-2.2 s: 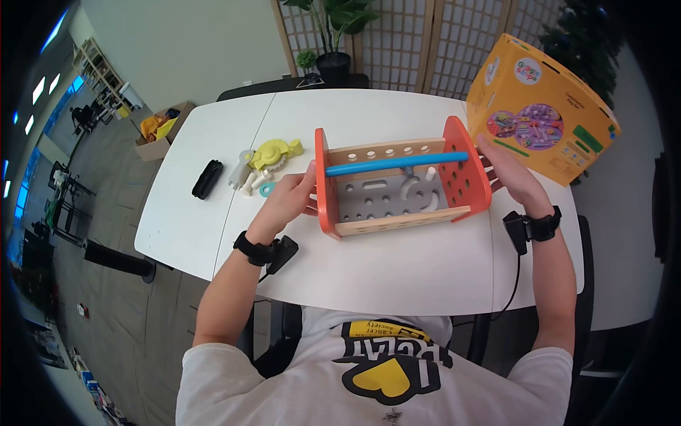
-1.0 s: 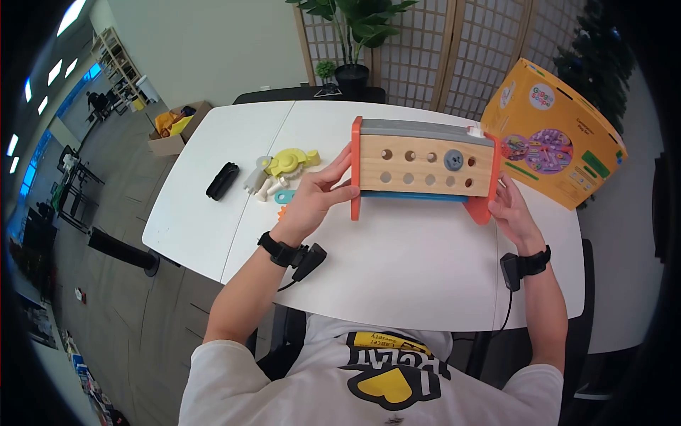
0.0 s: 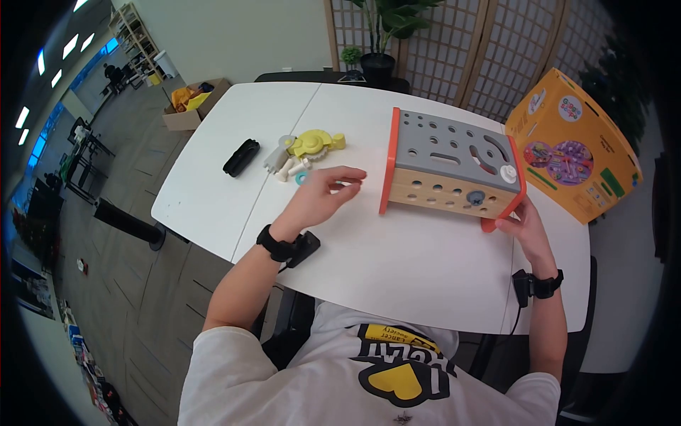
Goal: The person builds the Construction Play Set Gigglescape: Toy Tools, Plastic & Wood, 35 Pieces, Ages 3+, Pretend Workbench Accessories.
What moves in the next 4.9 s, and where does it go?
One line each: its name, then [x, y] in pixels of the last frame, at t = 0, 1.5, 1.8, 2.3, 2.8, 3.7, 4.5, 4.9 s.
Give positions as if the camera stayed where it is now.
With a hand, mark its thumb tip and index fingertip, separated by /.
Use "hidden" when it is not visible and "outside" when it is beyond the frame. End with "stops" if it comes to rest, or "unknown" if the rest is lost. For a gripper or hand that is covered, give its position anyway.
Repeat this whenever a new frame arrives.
orange toy gear: hidden [308, 198] [311, 199] [330, 181] [362, 202] [443, 210] [450, 199] [452, 198]
white round-head toy bolt: [285, 170] [287, 179] [289, 186] [316, 188] [363, 192] [441, 206] [444, 202] [445, 202]
left hand: [354, 188]/[360, 175] [288, 183]/[285, 180] [289, 189]/[287, 188] [312, 201]/[312, 183] [360, 211]/[346, 189] [432, 227]/[432, 195] [438, 216]/[457, 165] [438, 210]/[455, 166]
right hand: [498, 221]/[505, 187] [320, 210]/[324, 196] [320, 210]/[324, 193] [341, 197]/[338, 177] [373, 213]/[376, 197] [441, 224]/[444, 207] [443, 211]/[446, 195] [444, 210]/[446, 194]

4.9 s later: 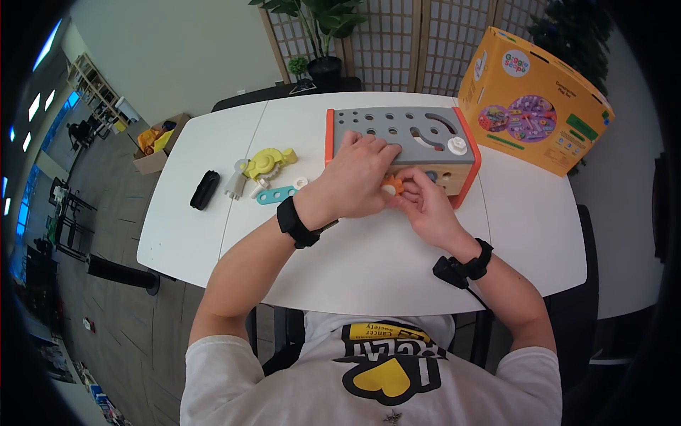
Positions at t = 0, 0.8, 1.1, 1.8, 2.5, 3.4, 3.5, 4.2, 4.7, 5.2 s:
wooden toy toolbox workbench: [404, 149] [395, 156] [395, 161] [391, 165] [390, 166] [399, 169] [401, 170] [399, 173] [399, 173] [404, 173]
orange toy gear: [394, 185] [398, 205] stops
white round-head toy bolt: [388, 191] [403, 212] stops
yellow-green toy circular saw: [262, 164] [262, 164] [262, 164] [256, 124] [322, 107] [354, 124] stops
white hook-head toy bolt: [260, 186] [260, 186] [260, 186] [260, 186] [260, 186] [260, 186] [264, 184] [293, 170] [300, 179] hidden
left hand: [389, 199]/[396, 152] [378, 194]/[381, 161] [245, 147]/[247, 132] [236, 148]/[232, 126] [321, 118]/[316, 84] [262, 159]/[256, 149] [261, 184]/[258, 169] [293, 181]/[288, 166] [308, 187]/[302, 174] [329, 197]/[324, 158]
right hand: [397, 198]/[395, 182] [463, 158]/[462, 146] [445, 166]/[444, 140] [439, 176]/[435, 148] [438, 178]/[434, 149] [458, 174]/[443, 146] [463, 171]/[444, 145] [458, 168]/[445, 145] [457, 171]/[445, 145] [462, 180]/[465, 127]

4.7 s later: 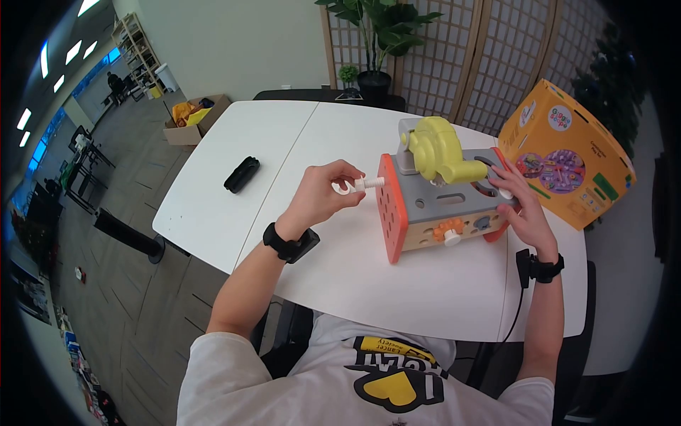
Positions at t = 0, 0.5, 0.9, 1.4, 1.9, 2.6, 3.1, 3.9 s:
white round toy nut: [346, 190] [346, 190] [346, 190] hidden hidden hidden [385, 165] [410, 210]
left hand: [361, 195]/[357, 182] [380, 209]/[384, 171] [391, 260]/[402, 178] [382, 196]/[377, 143] [375, 177]/[375, 153] [346, 194]/[349, 186] [385, 181]/[384, 149] [363, 184]/[362, 181]
right hand: [496, 208]/[491, 182] [499, 217]/[509, 170] [492, 238]/[485, 220] [507, 215]/[495, 188] [508, 197]/[491, 189] [489, 208]/[489, 190] [423, 205]/[419, 180] [414, 217]/[414, 210]

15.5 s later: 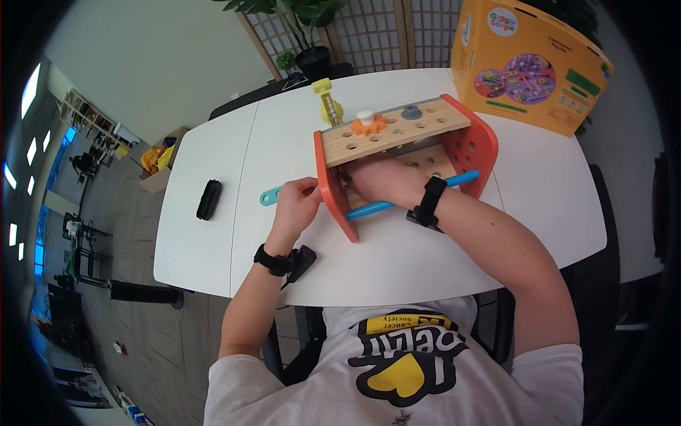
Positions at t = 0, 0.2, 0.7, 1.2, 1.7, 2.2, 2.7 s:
wooden toy toolbox workbench: [401, 161] [401, 161] [401, 161] [404, 160] [392, 131] stops
left hand: [325, 185]/[325, 187] [324, 185]/[324, 187] [312, 167]/[322, 179] [323, 150]/[332, 161] [335, 177]/[316, 126] [335, 199]/[323, 149] [276, 201]/[275, 189]
right hand: [353, 178]/[346, 175] [354, 178]/[346, 174] [373, 196]/[368, 191] [463, 97]/[458, 106] [467, 118]/[463, 79] [466, 156]/[467, 98] [466, 145]/[459, 106]

